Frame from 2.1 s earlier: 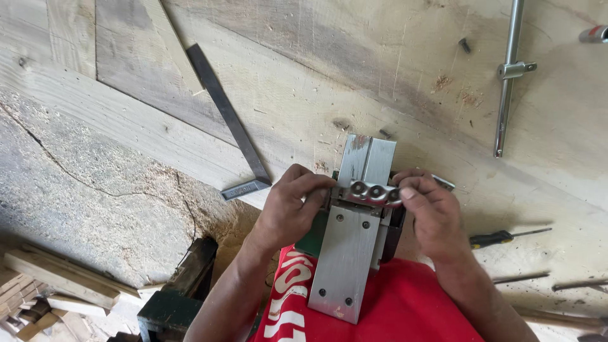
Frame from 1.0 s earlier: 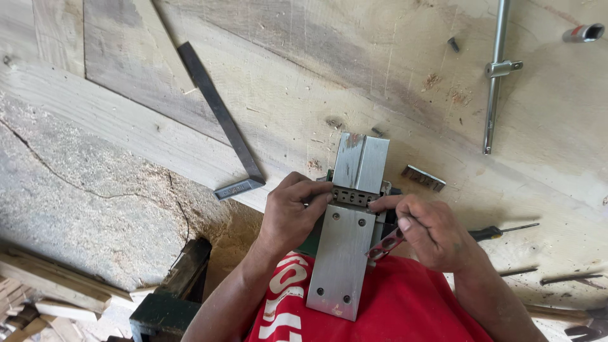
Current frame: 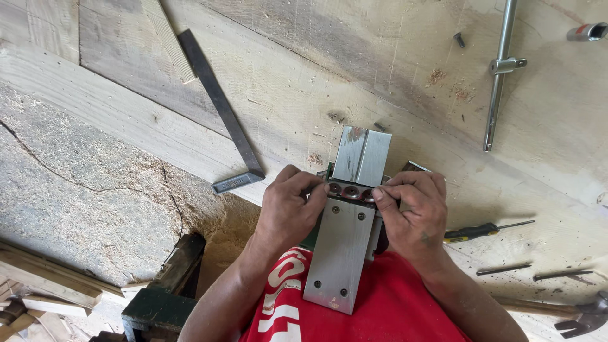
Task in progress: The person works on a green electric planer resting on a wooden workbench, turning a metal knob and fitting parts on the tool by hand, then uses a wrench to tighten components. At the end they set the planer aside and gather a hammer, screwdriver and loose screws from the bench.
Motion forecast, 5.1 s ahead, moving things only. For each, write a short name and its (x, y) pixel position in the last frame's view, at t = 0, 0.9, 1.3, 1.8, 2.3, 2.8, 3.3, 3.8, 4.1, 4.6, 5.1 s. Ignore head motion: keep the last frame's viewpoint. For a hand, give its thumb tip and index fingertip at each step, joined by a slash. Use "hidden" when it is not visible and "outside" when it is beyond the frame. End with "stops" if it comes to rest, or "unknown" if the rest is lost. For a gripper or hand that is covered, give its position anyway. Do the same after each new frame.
left hand: (323, 187)/(322, 184) (325, 189)/(319, 190) (324, 188)/(319, 188) (325, 190)/(318, 190) (317, 186)/(326, 172) (330, 191)/(335, 180) (334, 192)/(338, 182) (331, 193)/(342, 182) (330, 196)/(347, 182) (335, 195)/(338, 182) (336, 193)/(340, 180)
right hand: (376, 189)/(386, 192) (374, 195)/(384, 197) (375, 190)/(387, 193) (373, 194)/(390, 191) (379, 205)/(370, 190) (382, 207)/(371, 192) (378, 211)/(368, 200) (376, 210)/(367, 197) (376, 209)/(367, 198) (373, 207)/(369, 194) (372, 210)/(368, 200)

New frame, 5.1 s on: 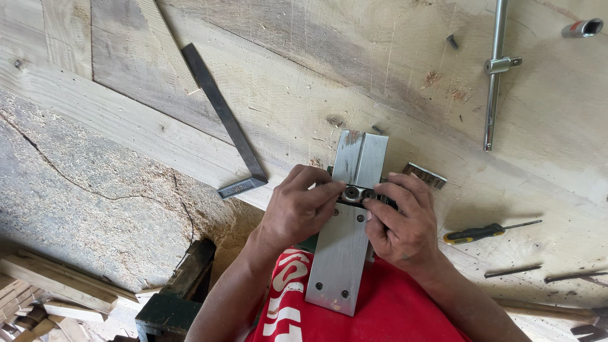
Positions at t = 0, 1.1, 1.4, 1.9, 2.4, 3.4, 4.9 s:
green electric planer: (347, 224) (346, 224) (346, 224) (347, 225) (345, 224) (342, 223) (319, 207)
left hand: (337, 196)/(341, 183) (334, 196)/(338, 184) (335, 201)/(336, 180) (336, 197)/(335, 185) (333, 197)/(341, 180) (334, 196)/(331, 187) (283, 167)/(281, 150)
right hand: (373, 213)/(369, 202) (376, 203)/(380, 194) (375, 203)/(379, 195) (376, 200)/(381, 193) (376, 200)/(380, 194) (374, 200)/(377, 193) (482, 194)/(484, 187)

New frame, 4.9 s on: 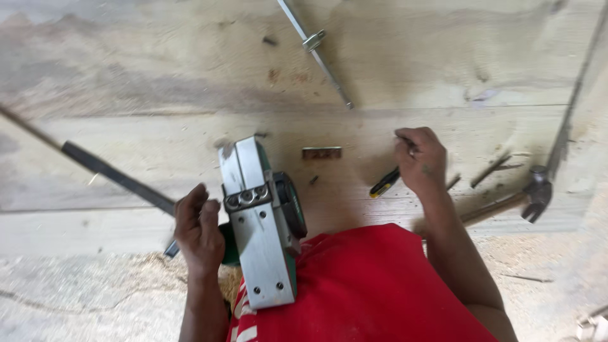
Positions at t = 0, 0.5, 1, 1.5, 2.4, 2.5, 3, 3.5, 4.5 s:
three-hole metal clamp plate: (248, 198) (248, 198) (260, 194) (271, 190) (260, 195) (260, 195) (257, 195) (259, 194) hidden
green electric planer: (261, 222) (269, 218) (277, 218) (290, 219) (289, 226) (290, 226) (290, 225) (293, 224) (281, 226)
small dark bolt: (313, 180) (322, 172) (275, 184) (263, 198) hidden hidden hidden (263, 212) (283, 185)
left hand: (209, 204)/(202, 191) (234, 188)/(228, 174) (273, 192)/(266, 186) (276, 193)/(268, 186) (255, 199)/(252, 194) (253, 206)/(250, 199) (243, 211)/(240, 202) (254, 211)/(245, 205) (278, 201)/(275, 191)
right hand: (394, 142)/(391, 135) (320, 176)/(317, 168) (280, 186)/(279, 178) (300, 182)/(303, 159) (301, 196)/(296, 185) (300, 196)/(295, 188) (300, 200)/(297, 188) (301, 195)/(301, 188) (293, 193)/(287, 187)

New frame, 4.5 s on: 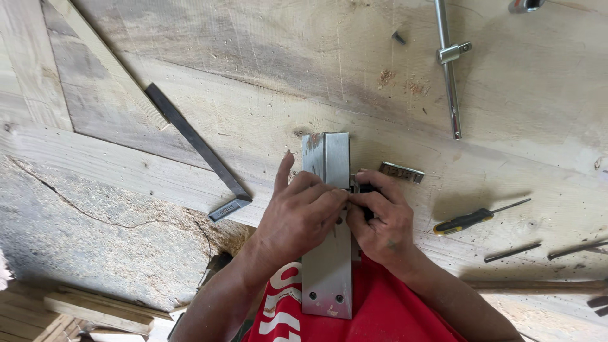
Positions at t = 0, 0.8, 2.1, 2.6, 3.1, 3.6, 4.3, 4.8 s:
small dark bolt: (348, 192) (337, 191) hidden (335, 187) (338, 186) (342, 185) hidden hidden
left hand: (340, 207)/(341, 197) (338, 203)/(336, 181) (336, 199)/(342, 182) (337, 200)/(338, 178) (337, 194)/(339, 183) (338, 199)/(337, 179) (336, 195)/(342, 183) (335, 193)/(339, 186)
right hand: (355, 203)/(352, 196) (350, 195)/(349, 191) (353, 193)/(351, 189) (353, 192)/(349, 187) (360, 190)/(355, 179) (363, 189)/(360, 172) stops

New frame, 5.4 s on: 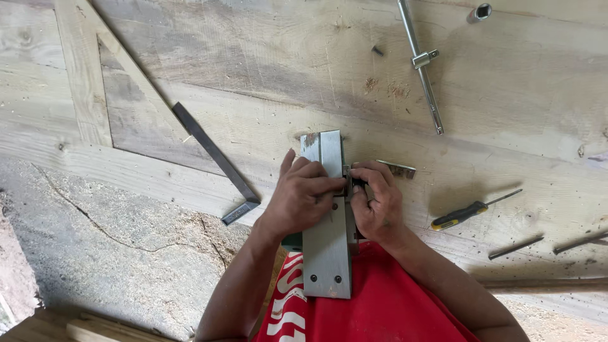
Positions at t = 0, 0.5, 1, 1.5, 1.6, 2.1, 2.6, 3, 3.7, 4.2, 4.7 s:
three-hole metal clamp plate: hidden hidden hidden (323, 188) (323, 188) (322, 188) (316, 186) (307, 185) (313, 189) (309, 183) (311, 183)
green electric planer: (325, 217) (325, 217) (326, 217) (326, 217) (328, 216) (326, 216) (321, 214) (311, 215) stops
chrome socket: (480, 13) (480, 13) (480, 13) (480, 13) (480, 13) (480, 13) (480, 13) (480, 13) (287, 141) hidden hidden
left hand: (333, 192)/(339, 184) (335, 191)/(339, 185) (334, 191)/(336, 186) (312, 195)/(314, 186) (313, 195)/(309, 186) (310, 191)/(306, 187) (300, 191)/(299, 190) (375, 90)/(382, 73) (302, 144)/(289, 132) (294, 187)/(288, 187) (300, 179)/(283, 185)
right hand: (360, 187)/(355, 173) (361, 189)/(356, 172) (351, 189)/(348, 174) (336, 192)/(339, 181) (337, 193)/(338, 179) (343, 193)/(338, 183) (330, 190)/(332, 182) (323, 187)/(321, 184) (326, 190)/(330, 185) (323, 186)/(323, 178) (323, 185)/(325, 178)

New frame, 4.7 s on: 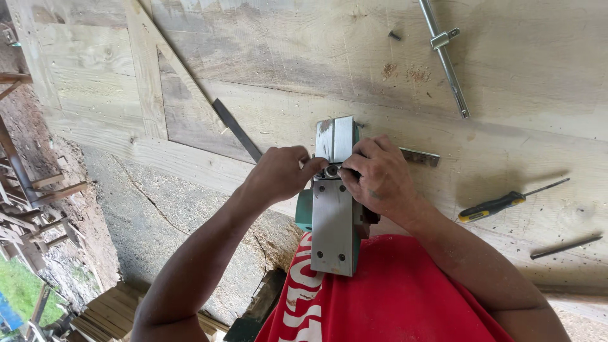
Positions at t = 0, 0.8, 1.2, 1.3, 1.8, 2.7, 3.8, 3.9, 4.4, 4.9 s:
left hand: (323, 167)/(307, 174) (319, 182)/(314, 177) (324, 170)/(302, 188) (324, 162)/(301, 192) (310, 178)/(312, 166) (319, 182)/(307, 179) (310, 181)/(302, 172) (313, 174)/(298, 175) (310, 187)/(294, 177) (307, 156)/(307, 186)

